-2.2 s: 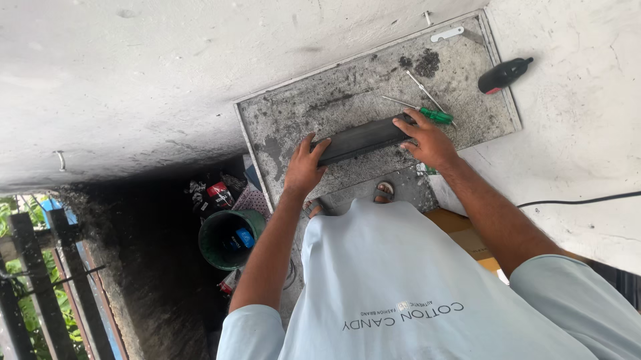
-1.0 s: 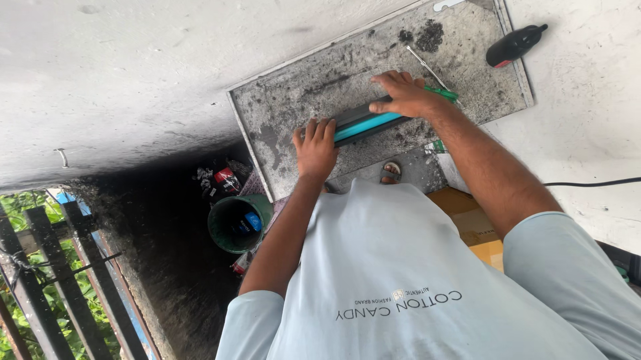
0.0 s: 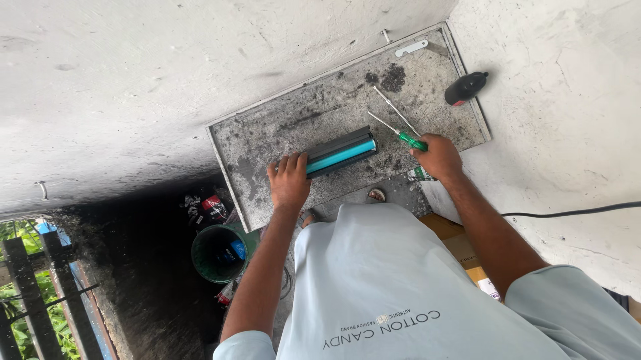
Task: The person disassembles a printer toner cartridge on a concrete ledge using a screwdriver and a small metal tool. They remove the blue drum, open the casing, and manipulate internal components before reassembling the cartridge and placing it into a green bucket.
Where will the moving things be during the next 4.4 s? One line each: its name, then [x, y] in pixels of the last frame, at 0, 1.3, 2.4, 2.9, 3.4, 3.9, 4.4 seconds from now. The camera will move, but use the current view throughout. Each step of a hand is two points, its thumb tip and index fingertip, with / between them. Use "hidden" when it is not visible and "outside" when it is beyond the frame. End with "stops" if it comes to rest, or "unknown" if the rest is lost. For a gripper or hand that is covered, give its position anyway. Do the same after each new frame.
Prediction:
black toner cartridge: [329, 154] [295, 164] [285, 176] [279, 174] [276, 171] stops
blue drum roller: [333, 159] [299, 165] [286, 178] [280, 178] [276, 174] stops
green-handled screwdriver: [401, 135] [351, 156] stops
thin metal rod tool: [398, 112] [384, 140] [395, 159] [406, 169] [375, 160] [406, 182] [407, 177]
left hand: [310, 183]/[303, 154] [292, 172]/[279, 161] [284, 178]/[284, 157] [318, 182]/[312, 142] [317, 176]/[317, 144] stops
right hand: [410, 152]/[417, 151] [370, 152]/[365, 136] [393, 162]/[377, 161] [390, 158]/[374, 167] [356, 158]/[359, 134] [404, 144]/[411, 125] [410, 173]/[379, 156]

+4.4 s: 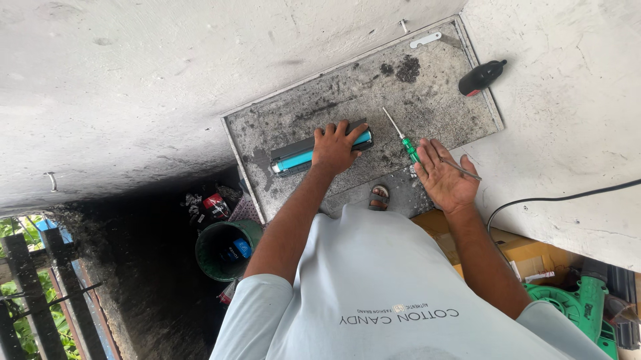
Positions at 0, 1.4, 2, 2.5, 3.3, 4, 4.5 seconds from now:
thin metal rod tool: [453, 165] [404, 156] [404, 144] [387, 163] [414, 120] [435, 86] [435, 86]
left hand: [360, 155]/[365, 125] [353, 162]/[359, 127] [349, 162]/[360, 127] [345, 157]/[358, 126] [351, 158]/[359, 121] [351, 154]/[358, 116] [351, 151]/[358, 113]
right hand: [465, 156]/[431, 139] [373, 148]/[375, 147] [373, 142]/[378, 144] [368, 143]/[371, 145] [399, 126]/[407, 144] [389, 136]/[388, 129] [378, 57]/[375, 54]

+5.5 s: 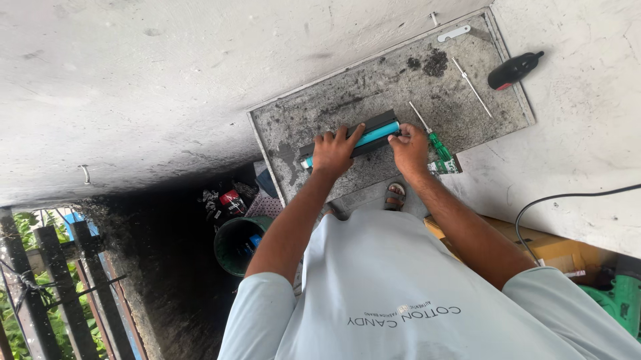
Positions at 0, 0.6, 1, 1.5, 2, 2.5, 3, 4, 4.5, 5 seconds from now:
black toner cartridge: [351, 140] [361, 119] [365, 115] [360, 109] [365, 108] [369, 109] [378, 101] [384, 103] [379, 107] [375, 112]
blue drum roller: [353, 145] [363, 121] [365, 117] [371, 105] [411, 71] [348, 79] stops
thin dark gray roller: hidden hidden hidden hidden [372, 110] [373, 111] [382, 105] [388, 107] [383, 111] [378, 116]
left hand: [348, 163]/[361, 126] [345, 142]/[346, 106] [345, 137]/[344, 108] [343, 139]/[329, 106] [345, 139]/[332, 106] [338, 139]/[334, 106] [346, 133]/[341, 97] [351, 135]/[347, 99] [345, 138]/[342, 102] [344, 143]/[341, 103]
right hand: [390, 138]/[398, 129] [399, 114]/[406, 109] [399, 99]/[409, 92] [408, 97]/[408, 88] [453, 62]/[455, 56] [405, 68]/[406, 46] [471, 97]/[475, 91] [443, 58]/[444, 57] [438, 104]/[437, 100] [429, 101]/[428, 97]

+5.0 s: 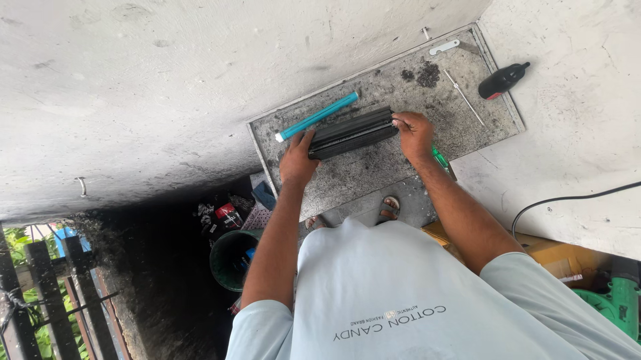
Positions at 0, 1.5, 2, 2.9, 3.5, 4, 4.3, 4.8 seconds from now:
black toner cartridge: [346, 135] [355, 128] [358, 129] [354, 128] [327, 144] [328, 149] [333, 143] [340, 144]
thin dark gray roller: [350, 138] [357, 131] [354, 137] [351, 134] [361, 104] [310, 108] stops
left hand: [319, 166]/[312, 129] [337, 154]/[331, 122] [386, 126]/[389, 119] [389, 122]/[389, 117] [299, 173]/[293, 143] [304, 174]/[294, 146] [306, 174]/[291, 140] [310, 177]/[299, 142]
right hand: [396, 120]/[394, 116] [399, 107]/[403, 107] [403, 107]/[406, 108] [398, 122]/[398, 115] [394, 106]/[393, 100] [347, 113]/[340, 103] [350, 162]/[341, 131] [391, 126]/[394, 118]

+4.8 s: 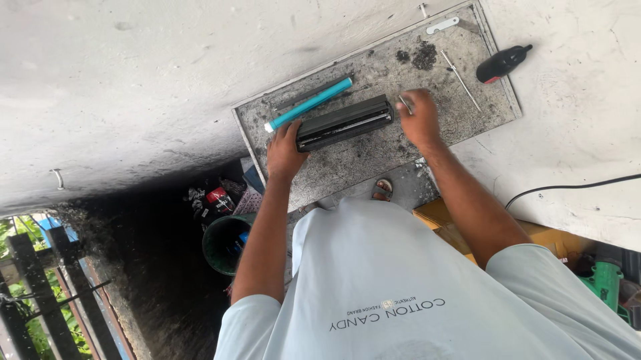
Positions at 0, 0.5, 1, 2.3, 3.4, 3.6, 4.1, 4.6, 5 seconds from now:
black toner cartridge: [340, 124] [344, 121] [372, 104] [398, 108] [310, 143] [313, 144] [312, 141] stops
green-handled screwdriver: [417, 122] [426, 121] [417, 135] [487, 127] [412, 151] [416, 151] [409, 152] stops
left hand: [308, 158]/[297, 121] [317, 154]/[302, 122] [380, 153]/[342, 135] [406, 141]/[424, 130] [322, 160]/[338, 131] [325, 158]/[343, 131] [331, 157]/[345, 136] stops
right hand: [394, 105]/[398, 96] [428, 134]/[431, 133] [410, 150]/[408, 142] [471, 142]/[481, 132] [408, 161]/[404, 148] [414, 163]/[411, 149] [408, 149]/[402, 152] [399, 156]/[400, 148] [398, 159]/[405, 154]

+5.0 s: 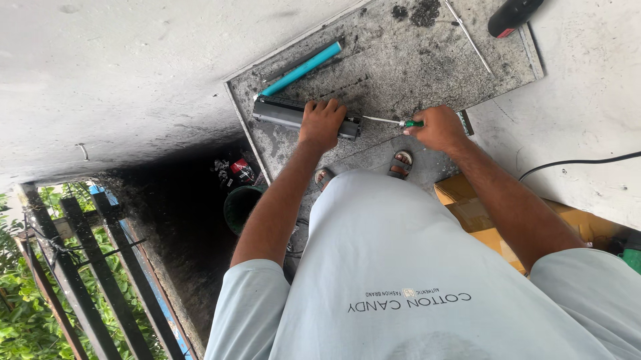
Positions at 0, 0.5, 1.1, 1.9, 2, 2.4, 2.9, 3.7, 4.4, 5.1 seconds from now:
black toner cartridge: [306, 118] [307, 118] [308, 116] [312, 107] [312, 106] [311, 106] [310, 109] [308, 105] [336, 115] [368, 110]
green-handled screwdriver: [406, 124] [405, 120] [408, 117] [398, 96] [398, 92] [399, 92] [399, 91] [400, 88] [436, 67] [411, 51]
left hand: [330, 130]/[341, 113] [330, 129]/[341, 111] [330, 127]/[344, 107] [329, 126]/[335, 89] [330, 125]/[335, 88] [330, 124]/[334, 86] [329, 125]/[335, 89] [329, 121]/[336, 84] [356, 137]/[372, 121] [344, 146]/[366, 148]
right hand: [403, 132]/[413, 127] [405, 132]/[417, 126] [412, 122]/[417, 119] [403, 107]/[419, 100] [406, 101]/[424, 101] [406, 103]/[426, 101] [407, 99]/[424, 95] [410, 95]/[422, 88] [440, 79]/[436, 63] [387, 103]/[360, 88]

